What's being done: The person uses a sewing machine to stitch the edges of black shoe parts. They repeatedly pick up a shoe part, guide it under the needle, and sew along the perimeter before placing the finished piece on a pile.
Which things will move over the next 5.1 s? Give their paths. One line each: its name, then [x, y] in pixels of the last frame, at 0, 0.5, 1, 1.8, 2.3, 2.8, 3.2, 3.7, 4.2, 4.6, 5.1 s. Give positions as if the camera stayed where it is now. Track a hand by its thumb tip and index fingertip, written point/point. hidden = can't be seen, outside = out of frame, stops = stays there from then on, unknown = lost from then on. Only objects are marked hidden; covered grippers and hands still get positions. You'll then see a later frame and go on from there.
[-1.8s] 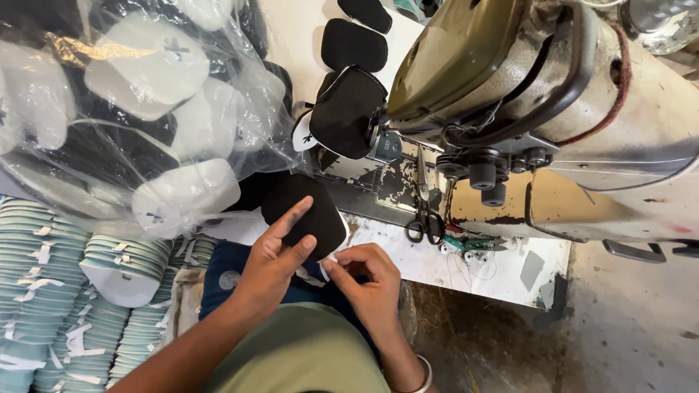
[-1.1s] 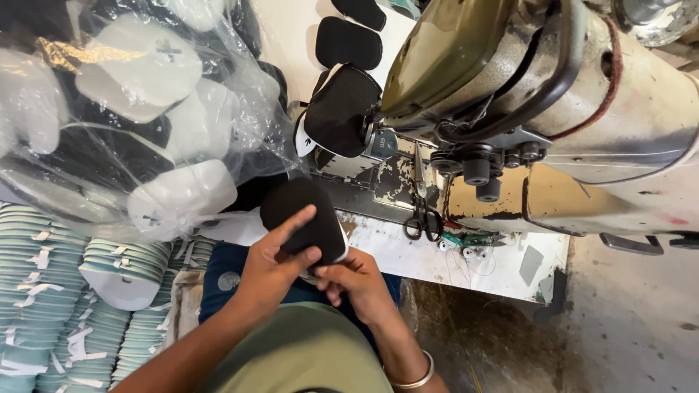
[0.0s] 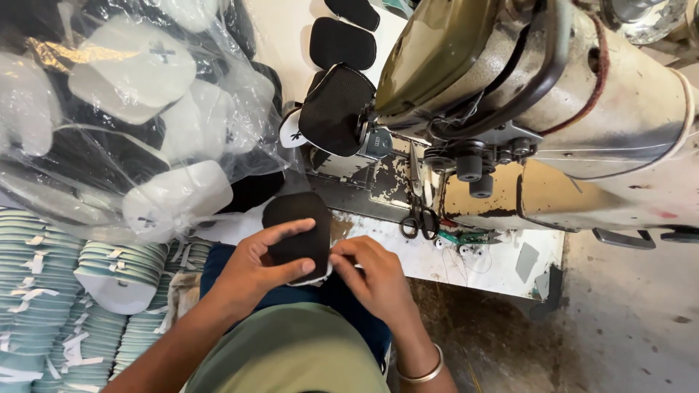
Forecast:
black shoe part with white backing: [297, 237] [318, 235] [333, 201] [331, 157] [335, 145] [312, 147] [318, 159] [328, 144] [348, 117] [341, 103] [341, 103]
left hand: [307, 264]/[311, 223] [329, 276]/[336, 226] [363, 221]/[359, 172] [341, 181]/[354, 131] [350, 151]/[370, 105] [343, 172]/[335, 137] [326, 173]/[321, 149] [348, 173]/[346, 146] [358, 140]/[360, 113] [278, 242]/[280, 221] [248, 270]/[254, 256]
right hand: [334, 260]/[338, 251] [354, 238]/[347, 226] [367, 179]/[374, 176] [360, 174]/[379, 179] [366, 161]/[385, 172] [365, 159]/[385, 169] [373, 157]/[386, 172] [366, 163]/[383, 174] [562, 222]/[600, 238] [416, 206]/[417, 191] [235, 206]/[248, 199]

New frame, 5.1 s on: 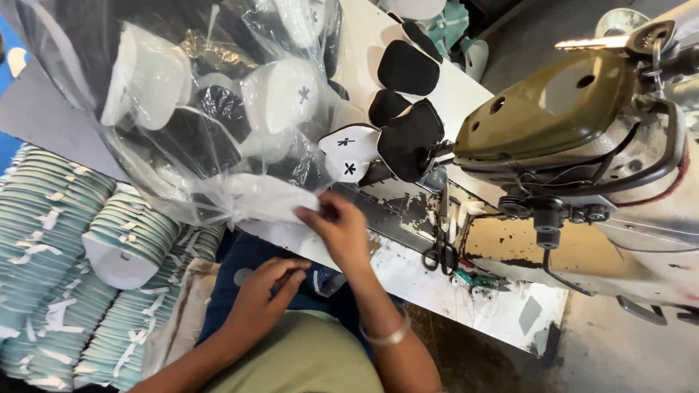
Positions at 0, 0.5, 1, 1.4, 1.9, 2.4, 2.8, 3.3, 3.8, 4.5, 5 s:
black shoe part with white backing: [300, 204] [369, 245] [369, 251] [370, 251] [384, 260] [402, 231] [406, 190] [408, 184] [415, 167] [403, 141] [394, 161]
left hand: [300, 277]/[305, 264] [354, 249]/[358, 227] [342, 262]/[361, 247] [340, 260]/[361, 246] [382, 286]/[392, 264] [413, 264]/[426, 227] [420, 221]/[419, 178] [414, 215]/[424, 173] [413, 199]/[432, 160] [413, 179]/[418, 138] [386, 184]/[385, 160]
right hand: [299, 214]/[309, 210] [360, 289]/[370, 275] [381, 284]/[401, 265] [382, 283]/[390, 276] [394, 291]/[413, 273] [425, 233]/[423, 229] [427, 184]/[444, 204] [430, 190]/[445, 205] [420, 207]/[435, 216] [429, 190]/[442, 204] [431, 185]/[440, 204]

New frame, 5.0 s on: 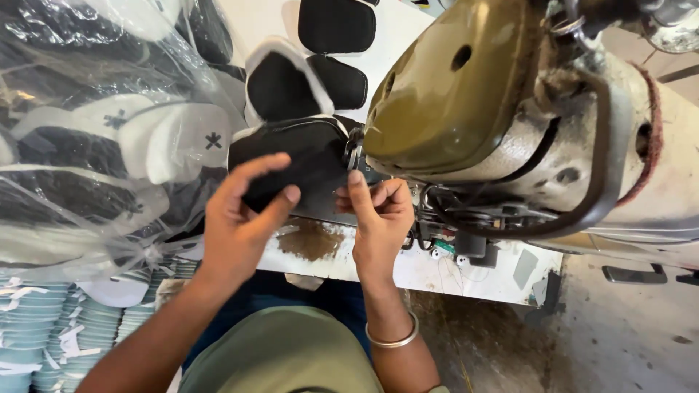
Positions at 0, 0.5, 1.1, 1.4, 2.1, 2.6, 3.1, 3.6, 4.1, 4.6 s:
black shoe part with white backing: [293, 167] [310, 167] [328, 129] [305, 143] stops
black shoe part with white backing: hidden hidden hidden hidden [196, 156] [267, 277] [270, 263] [284, 265] [237, 240] [259, 267]
small white strip: hidden hidden hidden hidden hidden hidden hidden hidden [350, 321] [397, 204]
left hand: [294, 196]/[286, 165] [326, 218]/[323, 185] [331, 168]/[341, 143] [284, 213]/[279, 180] [220, 185]/[184, 140] [223, 272]/[251, 247] [254, 288]/[256, 239] [283, 295]/[285, 273] [248, 270]/[247, 249] [266, 294]/[266, 264]
right hand: [357, 180]/[375, 200] [355, 189]/[377, 203] [599, 262]/[614, 287] [584, 258]/[600, 277] unknown

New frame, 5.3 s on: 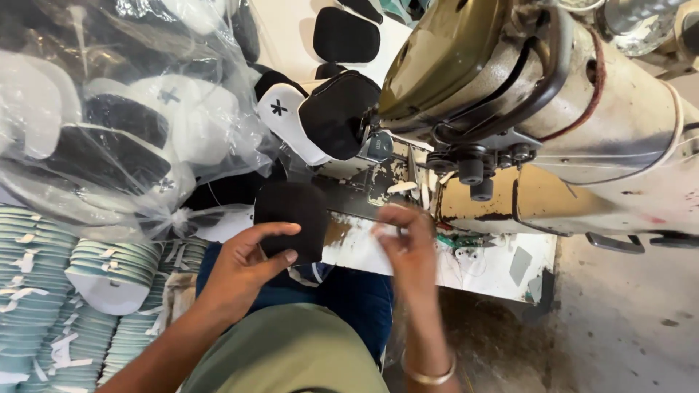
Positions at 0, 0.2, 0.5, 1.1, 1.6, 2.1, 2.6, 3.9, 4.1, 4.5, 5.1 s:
black shoe part with white backing: [291, 222] [303, 227] [300, 243] [297, 238] [300, 240] [310, 246] [331, 214] [344, 117] [344, 105] [324, 119] [325, 137]
left hand: [295, 263]/[298, 233] [298, 264]/[306, 234] [297, 250]/[306, 230] [293, 262]/[308, 227] [307, 251]/[312, 225] [321, 271]/[326, 257] [345, 244]/[353, 206] [350, 156]/[364, 95] [351, 151]/[364, 82] [347, 160]/[330, 116] [320, 168]/[315, 146]
right hand: [375, 231]/[390, 211] [326, 263]/[335, 252] [331, 259]/[334, 253] [329, 265]/[328, 261] [329, 263]/[322, 269] [338, 269]/[345, 251] [363, 214]/[355, 204] [360, 165]/[374, 170] [363, 159]/[377, 172] [362, 159]/[380, 170] [370, 155]/[385, 171]

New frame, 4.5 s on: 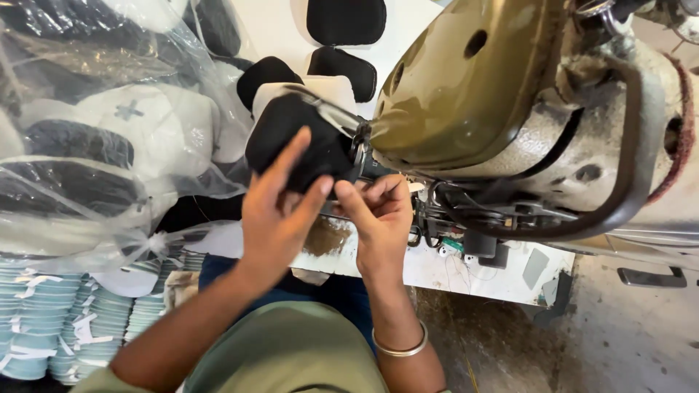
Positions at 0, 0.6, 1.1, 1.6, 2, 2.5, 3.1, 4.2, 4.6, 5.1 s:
black shoe part with white backing: [299, 142] [303, 163] [319, 155] [341, 129] [315, 124] stops
black shoe part with white backing: hidden hidden hidden hidden hidden hidden hidden [170, 222] [296, 281] [285, 266]
clear plastic bag of shoe parts: [109, 129] [109, 129] [109, 129] [109, 129] [109, 129] [88, 109] [65, 97] [39, 108] [81, 126] [81, 126]
left hand: [332, 190]/[310, 134] [301, 197]/[293, 171] [334, 205]/[329, 175] [343, 173]/[347, 142] [250, 218]/[240, 196] [294, 121]/[293, 97] [156, 170]/[132, 121] [195, 226]/[182, 199] [260, 304]/[253, 281] [264, 272]/[276, 246]
right hand: [352, 186]/[375, 196] [363, 178]/[381, 196] [361, 189]/[384, 200] [597, 279]/[630, 295] [490, 266]/[501, 266] [288, 315]/[301, 289] [279, 319]/[284, 300] [288, 321]/[293, 296] [319, 275]/[307, 251] [310, 297]/[327, 261]

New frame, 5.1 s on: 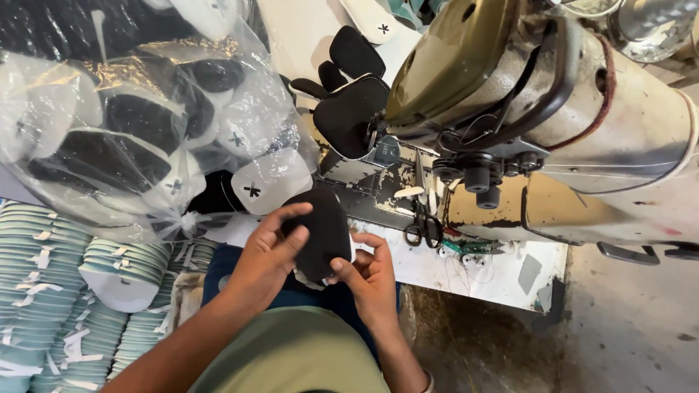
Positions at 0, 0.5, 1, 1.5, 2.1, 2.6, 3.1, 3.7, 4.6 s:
black shoe part with white backing: [317, 235] [313, 228] [307, 231] [319, 252] [320, 249] [309, 230] [325, 242] [345, 186] [348, 129]
left hand: [302, 235]/[312, 216] [320, 250]/[322, 216] [322, 266]/[324, 226] [325, 291]/[336, 247] [325, 286]/[337, 244] [320, 260]/[326, 226] [335, 276]/[342, 246] [364, 216]/[357, 166] [349, 166]/[372, 105]
right hand: [336, 263]/[350, 237] [339, 271]/[353, 248] [345, 269]/[350, 251] [408, 218]/[412, 215] [372, 246]/[374, 239] [333, 276]/[336, 269] [355, 264]/[362, 252] [375, 179]/[384, 182] [363, 174]/[376, 182]

